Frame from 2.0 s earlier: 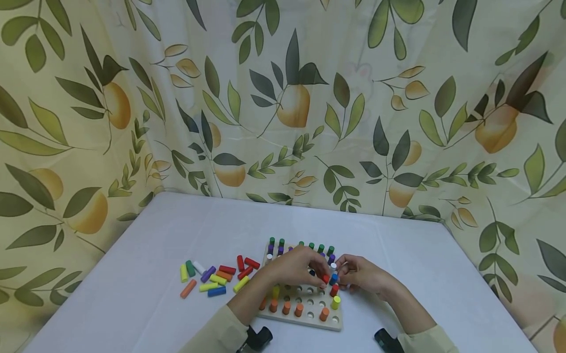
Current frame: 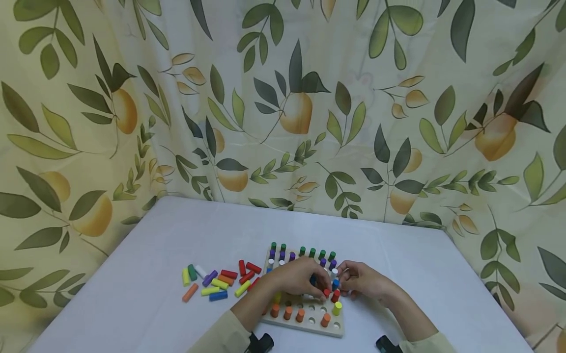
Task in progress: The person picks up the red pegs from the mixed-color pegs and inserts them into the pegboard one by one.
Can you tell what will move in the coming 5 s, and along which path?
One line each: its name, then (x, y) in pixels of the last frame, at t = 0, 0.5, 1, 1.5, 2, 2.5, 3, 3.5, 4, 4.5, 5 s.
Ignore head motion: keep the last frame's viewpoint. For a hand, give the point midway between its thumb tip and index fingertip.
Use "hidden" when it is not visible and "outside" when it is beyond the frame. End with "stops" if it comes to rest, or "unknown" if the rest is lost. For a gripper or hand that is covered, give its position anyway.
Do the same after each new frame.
left hand: (338, 295) (337, 296) (337, 295) (337, 296) (338, 295) (338, 294) (337, 291) (335, 286) (325, 280) (314, 278) (307, 276)

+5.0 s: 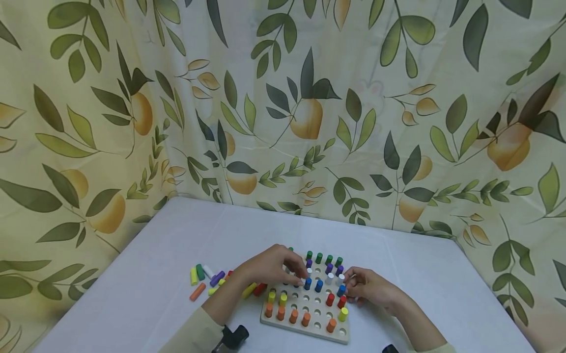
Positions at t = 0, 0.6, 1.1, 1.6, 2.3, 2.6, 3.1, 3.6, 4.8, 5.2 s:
left hand: (314, 280) (301, 276) (295, 274) (286, 271) (274, 273) (269, 274) (264, 275) (263, 274) (257, 273) (253, 271)

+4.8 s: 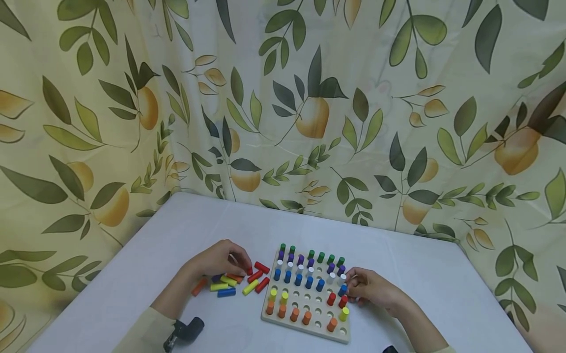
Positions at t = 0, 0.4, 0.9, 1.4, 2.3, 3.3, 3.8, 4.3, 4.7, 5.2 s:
red peg: (238, 271) (239, 269) (238, 267) (240, 265) (241, 257) (247, 254) (247, 256) (249, 256) (254, 254) (256, 255)
left hand: (259, 270) (255, 269) (251, 269) (253, 268) (253, 261) (259, 258) (260, 259) (262, 258) (267, 258) (268, 259)

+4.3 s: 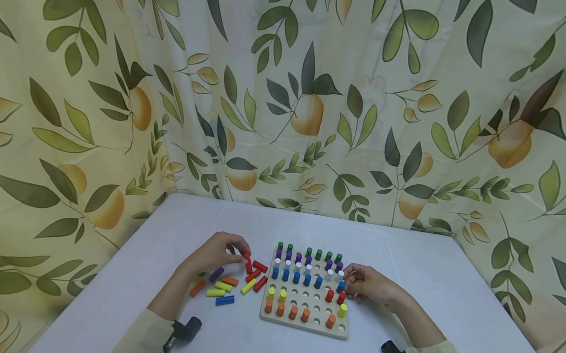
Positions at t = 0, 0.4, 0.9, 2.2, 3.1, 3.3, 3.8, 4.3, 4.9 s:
red peg: (247, 255) (251, 253) (253, 254) (269, 262) (278, 265) (280, 265) (286, 268) (288, 269) (294, 272)
left hand: (259, 257) (264, 257) (266, 258) (282, 265) (290, 269) (292, 269) (297, 271) (299, 273) (305, 276)

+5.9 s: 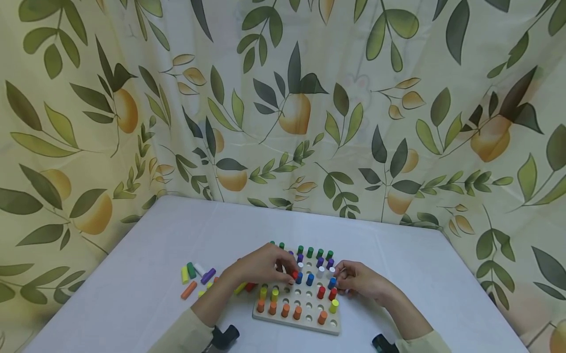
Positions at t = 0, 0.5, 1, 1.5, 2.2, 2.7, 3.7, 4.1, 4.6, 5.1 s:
red peg: (294, 276) (301, 280) (305, 286) (305, 287) (308, 286) stops
left hand: (306, 278) (313, 283) (316, 287) (318, 288) stops

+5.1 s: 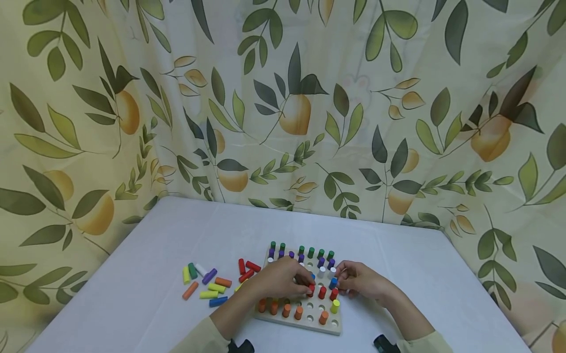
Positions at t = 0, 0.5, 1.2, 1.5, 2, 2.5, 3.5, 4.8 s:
left hand: (322, 290) (322, 289) (322, 289) (322, 289) (320, 285) (314, 279) (305, 272) (283, 261)

